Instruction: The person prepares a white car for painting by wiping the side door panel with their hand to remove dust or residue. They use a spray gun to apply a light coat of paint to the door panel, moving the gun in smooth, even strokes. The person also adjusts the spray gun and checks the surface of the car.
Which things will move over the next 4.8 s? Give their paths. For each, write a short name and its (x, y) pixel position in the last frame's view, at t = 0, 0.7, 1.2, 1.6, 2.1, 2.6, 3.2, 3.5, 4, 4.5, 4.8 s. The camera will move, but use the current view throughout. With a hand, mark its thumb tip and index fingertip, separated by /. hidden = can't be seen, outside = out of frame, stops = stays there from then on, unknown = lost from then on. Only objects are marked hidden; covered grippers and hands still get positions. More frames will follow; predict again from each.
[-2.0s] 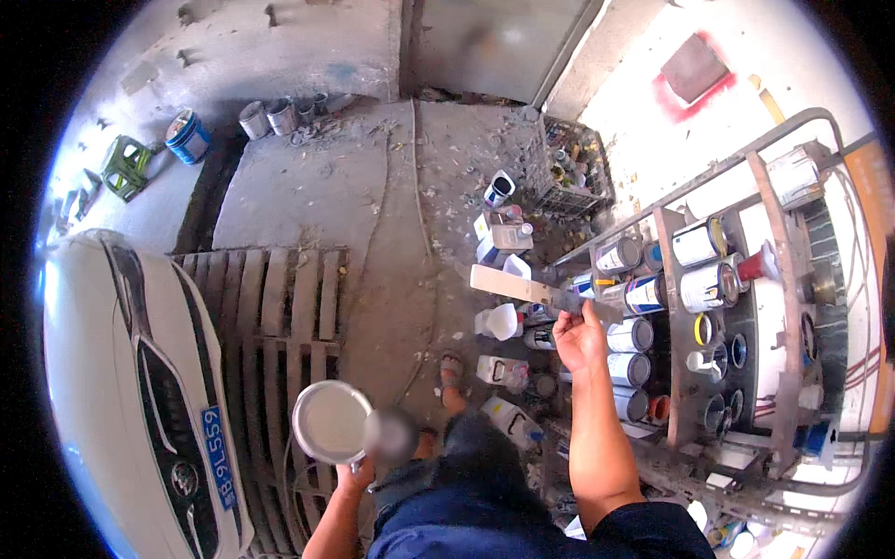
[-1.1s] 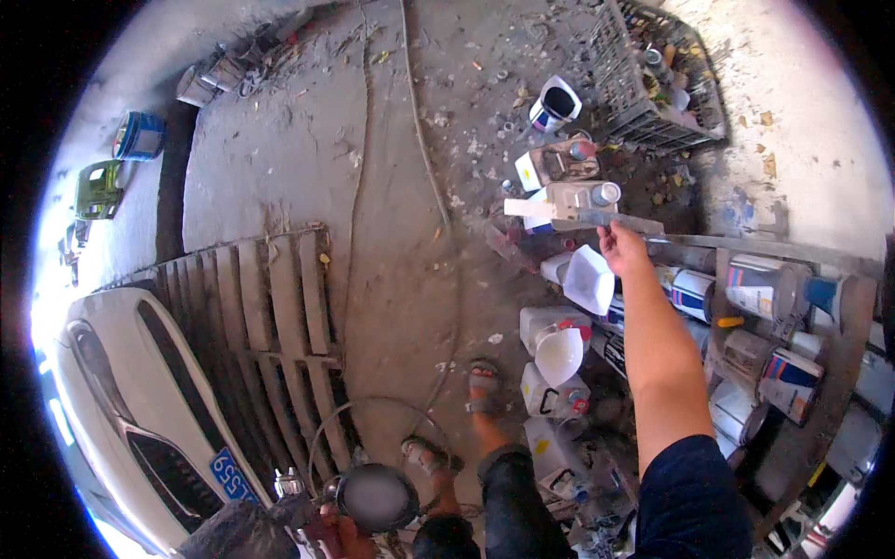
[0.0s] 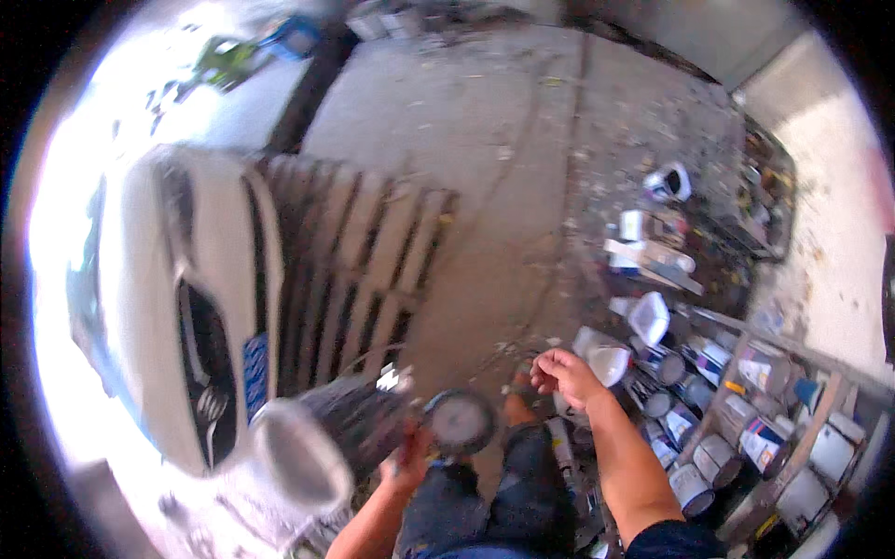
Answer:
paint spray gun with cup: (352, 426) (317, 477) (310, 489) (337, 502) (378, 526) (385, 507) (315, 535) (295, 532) (280, 549) stops
round black spray cup lid: (459, 421) (377, 514) outside outside hidden outside outside outside outside stops
long gray air hose: (356, 420) (239, 520) (248, 515) (247, 513) (250, 518) (259, 518) (266, 555) (276, 557) outside outside outside
left hand: (419, 433)/(423, 427) (332, 514)/(340, 502) (330, 524)/(336, 512) (359, 534)/(355, 519) (389, 548)/(385, 536) (392, 529)/(387, 518) (339, 551)/(331, 540) (320, 548)/(319, 541) outside outside/(296, 554) (304, 558)/(295, 555)
right hand: (542, 359)/(537, 365) (359, 519)/(361, 473) unknown

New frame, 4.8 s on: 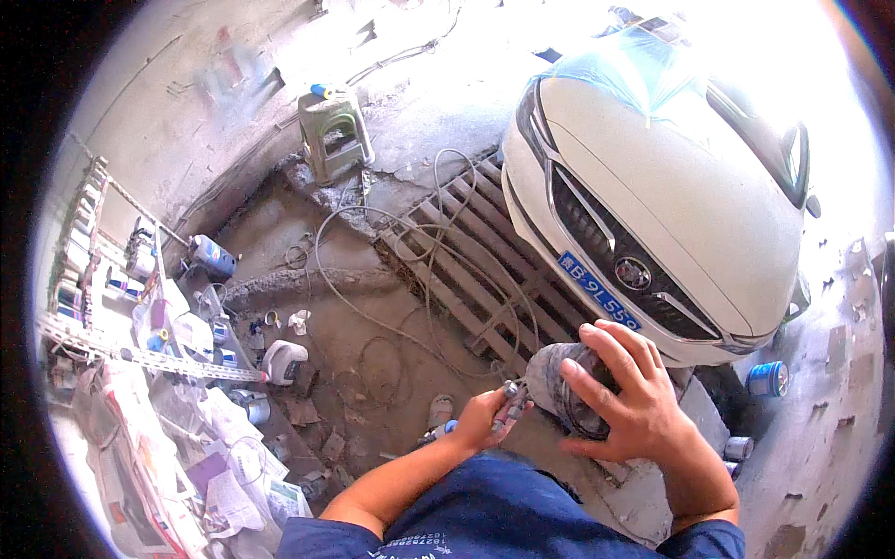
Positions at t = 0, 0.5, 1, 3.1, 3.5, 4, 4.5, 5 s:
paint spray gun with cup: (540, 383) (523, 364) (516, 281) (620, 542) (614, 544) stops
round black spray cup lid: (589, 390) (563, 369) (560, 217) (664, 546) (658, 550) (658, 544) stops
long gray air hose: (420, 238) (403, 240) (393, 251) (524, 339) stops
left hand: (518, 414)/(522, 397) (512, 394)/(508, 377) (527, 356)/(510, 339) (585, 547)/(597, 544) (581, 545)/(589, 543) (585, 543)/(588, 537) stops
right hand: (569, 433)/(565, 370) (541, 419)/(553, 340) (494, 388)/(505, 359) (566, 533)/(573, 531) stops

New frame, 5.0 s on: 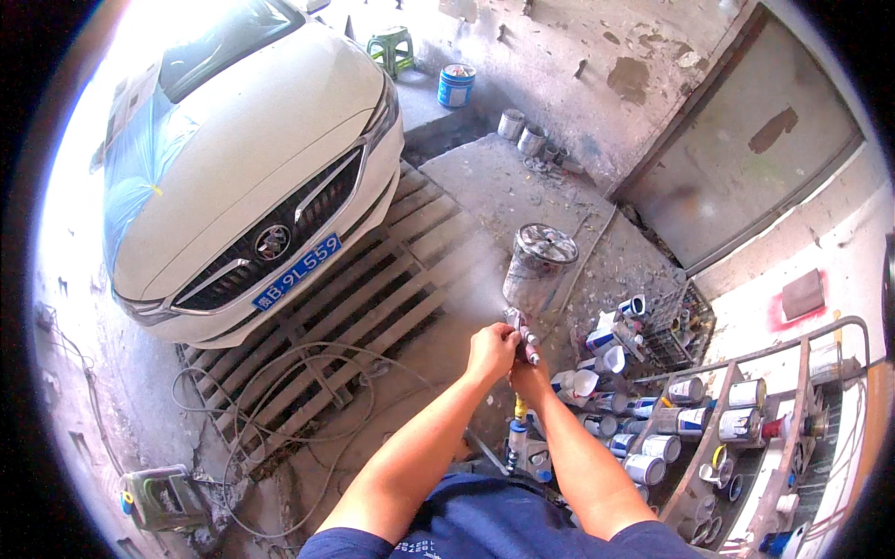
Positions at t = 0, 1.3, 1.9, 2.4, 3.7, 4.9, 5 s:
paint spray gun with cup: (527, 296) (517, 290) (419, 303) (246, 485) (83, 394) (62, 336) (60, 322)
round black spray cup lid: (547, 243) (533, 236) (423, 235) (202, 437) (72, 352) (61, 313) (59, 295)
long gray air hose: (287, 386) (294, 389) (236, 420) (175, 516) (81, 415) (57, 382) hidden
left hand: (518, 334)/(512, 331) (513, 331)/(507, 326) (387, 352)/(386, 341) (192, 511)/(202, 479) (80, 444)/(87, 427) (55, 350)/(59, 345) (55, 338)/(57, 335)
right hand: (511, 351)/(510, 340) (507, 344)/(506, 339) (431, 366)/(432, 359) (286, 506)/(273, 497) (88, 415)/(93, 415) (61, 349)/(62, 349) (59, 338)/(60, 337)

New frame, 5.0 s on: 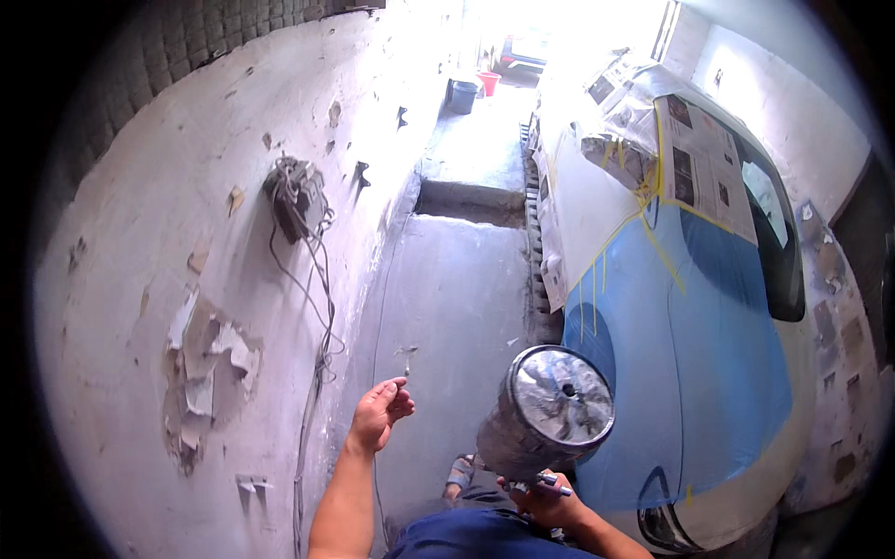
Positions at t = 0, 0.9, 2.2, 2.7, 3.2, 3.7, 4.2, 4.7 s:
paint spray gun with cup: (517, 447) (508, 216) (519, 109) (533, 70) (519, 56) (522, 77) (532, 74) (535, 70)
round black spray cup lid: (562, 395) (564, 199) (552, 101) (559, 61) (539, 45) (541, 74) (545, 70) (548, 70)
left hand: (389, 383)/(402, 380) (434, 166)/(434, 174) (481, 95)/(479, 98) (477, 83)/(477, 85) (478, 76)/(479, 78) (501, 69)/(501, 70) (536, 72)/(539, 76) (543, 61)/(549, 65)
right hand: (510, 495)/(518, 496) (485, 238)/(485, 238) (496, 112)/(496, 112) (516, 72)/(517, 76) (504, 57)/(506, 62) (506, 79)/(507, 77) (521, 71)/(522, 75) (527, 67)/(527, 69)

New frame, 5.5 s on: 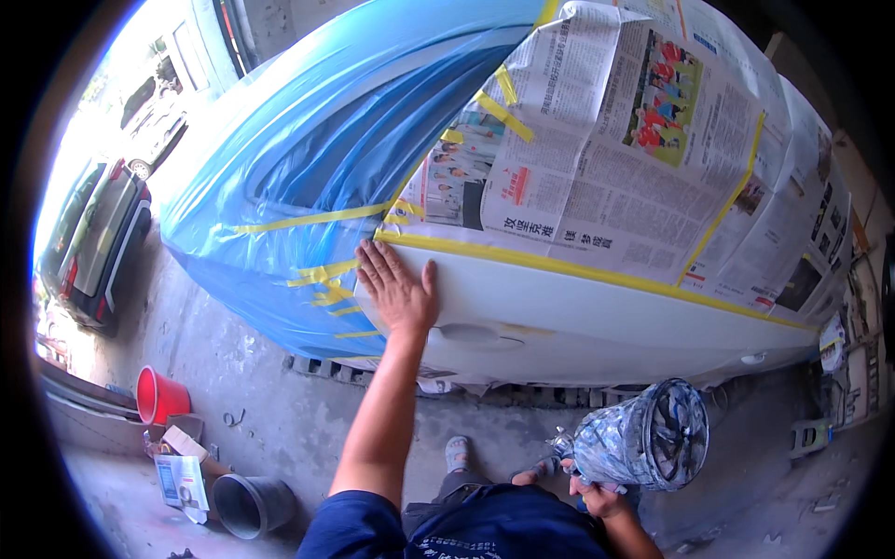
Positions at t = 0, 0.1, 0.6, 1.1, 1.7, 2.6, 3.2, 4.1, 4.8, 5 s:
paint spray gun with cup: (598, 451) (605, 452) (620, 451) (614, 458) (608, 455) (641, 427) (633, 430) (660, 419) (645, 389) (625, 390)
round black spray cup lid: (675, 433) (682, 436) (699, 434) (672, 466) (631, 495) (648, 436) (640, 441) (719, 409) (704, 366) (684, 371)
long gray air hose: hidden hidden hidden hidden (722, 417) (731, 424) (729, 418) hidden (595, 466) (569, 470)
left hand: (439, 268)/(387, 243) (481, 282)/(429, 254) (517, 299)/(475, 261) (485, 319)/(485, 270) (646, 320)/(667, 294) (644, 331)/(667, 322) (650, 328)/(675, 317) (620, 310)/(605, 270) (423, 244)/(372, 252) (522, 268)/(469, 264)
right hand: (577, 479)/(569, 469) (583, 480)/(573, 469) (595, 479)/(587, 466) (593, 478)/(591, 467) (595, 477)/(600, 465) (623, 440)/(637, 427) (622, 438)/(632, 426) (648, 439)/(639, 432) (619, 426)/(605, 418) (600, 423)/(587, 416)

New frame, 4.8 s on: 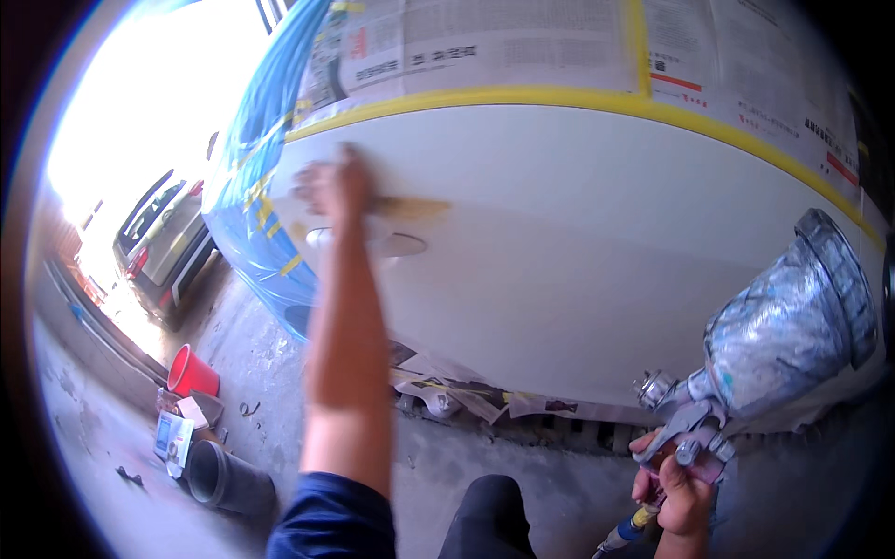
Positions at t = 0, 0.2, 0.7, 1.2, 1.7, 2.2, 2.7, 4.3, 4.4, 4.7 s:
paint spray gun with cup: (730, 375) (687, 382) (687, 393) (687, 396) (677, 394) (670, 399) (676, 405) (667, 414) (666, 413) (669, 397)
round black spray cup lid: (839, 286) (808, 301) (814, 331) (816, 331) (803, 328) (792, 345) (795, 354) (789, 376) (788, 375) (797, 343)
long gray air hose: (601, 551) (554, 547) (559, 538) (561, 543) (566, 542) (565, 538) (569, 538) (554, 539) stops
left hand: (347, 144)/(303, 166) (464, 150)/(393, 156) (300, 181)/(278, 162) (351, 217)/(299, 194) (452, 212)/(400, 162) (456, 224)/(417, 171) (464, 237)/(436, 204) (376, 155)/(340, 110) (378, 155)/(337, 109) (437, 166)/(410, 90)
right hand: (670, 461)/(644, 448) (631, 456)/(610, 443) (622, 464)/(604, 451) (622, 468)/(607, 450) (621, 462)/(606, 450) (616, 463)/(602, 452) (618, 464)/(605, 450) (606, 471)/(596, 453) (605, 471)/(595, 453) (610, 462)/(597, 452)

